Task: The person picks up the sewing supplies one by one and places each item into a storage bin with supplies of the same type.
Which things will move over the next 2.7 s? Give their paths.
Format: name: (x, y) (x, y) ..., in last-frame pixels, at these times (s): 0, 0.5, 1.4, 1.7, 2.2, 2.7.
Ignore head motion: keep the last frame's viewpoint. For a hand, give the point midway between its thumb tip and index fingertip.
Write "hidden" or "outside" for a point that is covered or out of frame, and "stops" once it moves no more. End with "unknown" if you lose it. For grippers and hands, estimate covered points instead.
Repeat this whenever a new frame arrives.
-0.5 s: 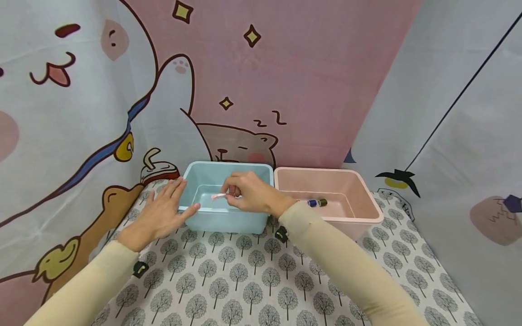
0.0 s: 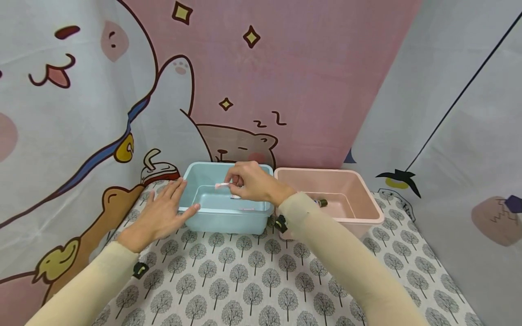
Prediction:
small pink and white seam ripper: (224, 185) (227, 174) (225, 169) (223, 201) stops
right hand: (233, 185) (237, 175) (232, 170) (228, 169) (228, 170) (234, 173)

